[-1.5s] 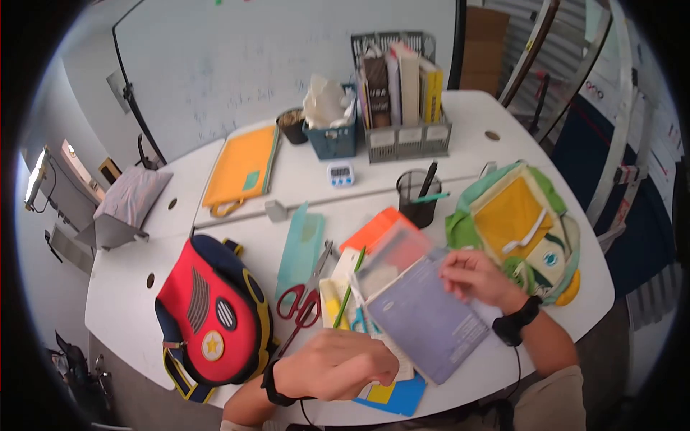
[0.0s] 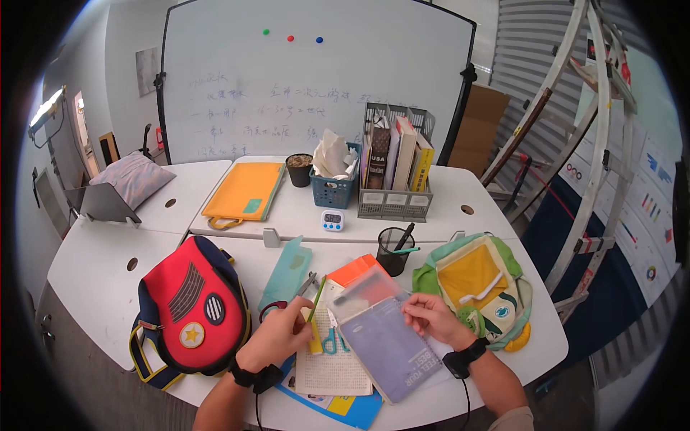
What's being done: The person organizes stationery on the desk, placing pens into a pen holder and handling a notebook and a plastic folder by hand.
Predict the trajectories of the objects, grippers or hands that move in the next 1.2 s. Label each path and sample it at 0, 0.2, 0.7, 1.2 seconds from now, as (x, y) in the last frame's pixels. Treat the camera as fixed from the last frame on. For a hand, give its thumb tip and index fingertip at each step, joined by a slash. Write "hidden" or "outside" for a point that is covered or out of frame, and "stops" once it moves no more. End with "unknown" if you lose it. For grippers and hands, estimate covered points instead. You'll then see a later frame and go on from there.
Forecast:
green pencil: (317, 298) (333, 295) (341, 318) (341, 318)
left hand: (313, 330)/(311, 310) (316, 327)/(316, 310) (297, 332)/(279, 287) (322, 409)/(326, 362)
right hand: (410, 308)/(405, 312) (409, 308)/(404, 312) (423, 300)/(418, 306) (422, 320)/(417, 324)

